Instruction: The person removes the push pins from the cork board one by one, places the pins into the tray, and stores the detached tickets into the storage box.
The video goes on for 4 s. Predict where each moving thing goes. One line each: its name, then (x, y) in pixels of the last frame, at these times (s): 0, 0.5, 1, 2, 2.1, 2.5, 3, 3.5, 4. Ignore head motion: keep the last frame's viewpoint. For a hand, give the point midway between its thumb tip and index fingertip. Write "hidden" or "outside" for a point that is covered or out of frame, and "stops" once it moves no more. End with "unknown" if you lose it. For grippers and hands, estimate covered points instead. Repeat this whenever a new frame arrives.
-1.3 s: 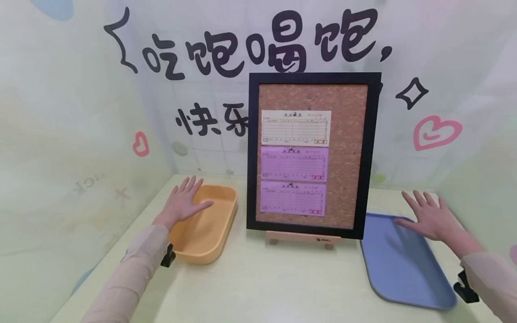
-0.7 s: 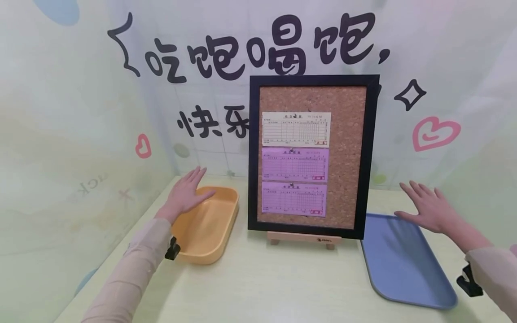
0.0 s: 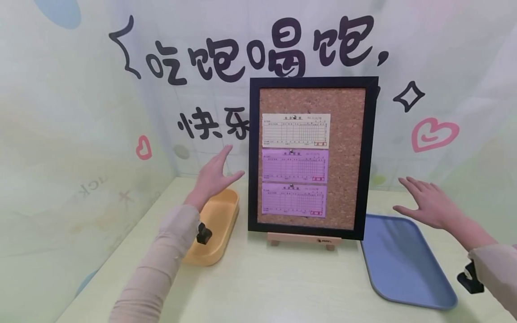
left hand: (230, 158) (239, 147) (247, 143) (248, 141) (248, 141) (248, 141) (248, 137) (252, 130) (252, 128)
right hand: (389, 195) (388, 190) (385, 179) (343, 146) (338, 143) (322, 133) (306, 128) (301, 126) (295, 123)

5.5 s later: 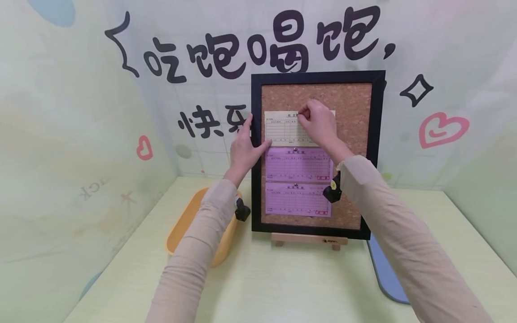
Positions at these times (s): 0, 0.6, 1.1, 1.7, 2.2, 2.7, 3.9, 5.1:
small dark push pin: (300, 113) (299, 114) (298, 113) (300, 113) (301, 114) (310, 121) (311, 126) hidden
left hand: (254, 127) (254, 127) (254, 127) (254, 127) (254, 127) (254, 128) (259, 114) (262, 115)
right hand: (293, 114) (293, 114) (292, 114) (293, 115) (293, 116) (302, 122) (305, 128) unknown

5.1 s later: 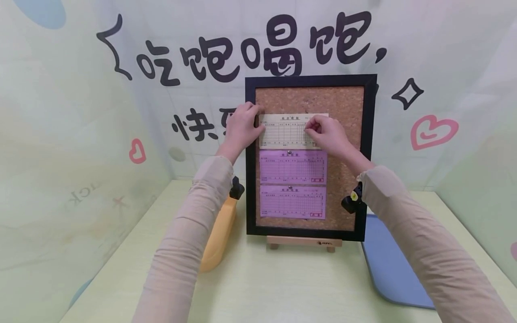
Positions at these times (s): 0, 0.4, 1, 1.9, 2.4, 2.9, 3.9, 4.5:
cream paper ticket: (293, 131) (293, 131) (293, 131) (293, 130) (276, 125) (258, 127) (220, 161) (208, 182)
small dark push pin: hidden (306, 128) (306, 129) (312, 131) (316, 142) (326, 155) (351, 187) (370, 203)
left hand: (256, 118) (255, 120) (255, 118) (254, 116) (235, 115) (216, 121) (177, 159) (167, 181)

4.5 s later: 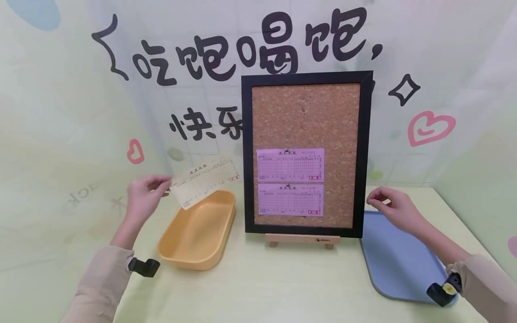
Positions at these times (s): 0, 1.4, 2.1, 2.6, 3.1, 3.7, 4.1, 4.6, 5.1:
cream paper ticket: (205, 181) (206, 214) (208, 225) (212, 225) (214, 226) (213, 228) stops
small dark push pin: (368, 200) (377, 219) (378, 223) (378, 231) (380, 244) (383, 251) stops
left hand: (165, 180) (173, 223) (185, 231) (188, 234) (188, 235) (187, 237) (187, 235) (199, 214) (226, 187)
right hand: (359, 202) (370, 220) (371, 223) (371, 231) (373, 244) (374, 251) (375, 252) (374, 243) (361, 229)

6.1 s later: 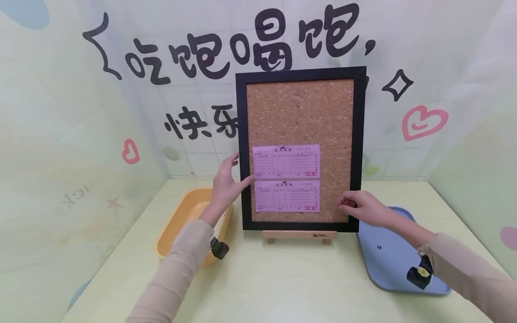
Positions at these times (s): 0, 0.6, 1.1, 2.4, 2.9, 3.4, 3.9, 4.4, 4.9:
right hand: (331, 208) (311, 193) (299, 183) (281, 153) (278, 149) stops

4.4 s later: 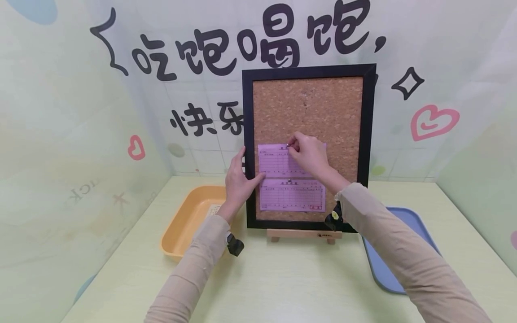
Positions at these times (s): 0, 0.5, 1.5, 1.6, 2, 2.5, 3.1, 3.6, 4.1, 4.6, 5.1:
small dark push pin: (288, 145) (289, 146) (288, 146) (288, 146) (288, 146) (288, 146) (289, 146) (294, 149) (304, 156) stops
left hand: (247, 160) (248, 160) (248, 159) (248, 160) (247, 159) (247, 160) (247, 159) (248, 160) (247, 160) (245, 153) (255, 150)
right hand: (283, 146) (283, 146) (283, 147) (283, 147) (283, 147) (282, 148) (282, 148) (288, 152) (297, 157) stops

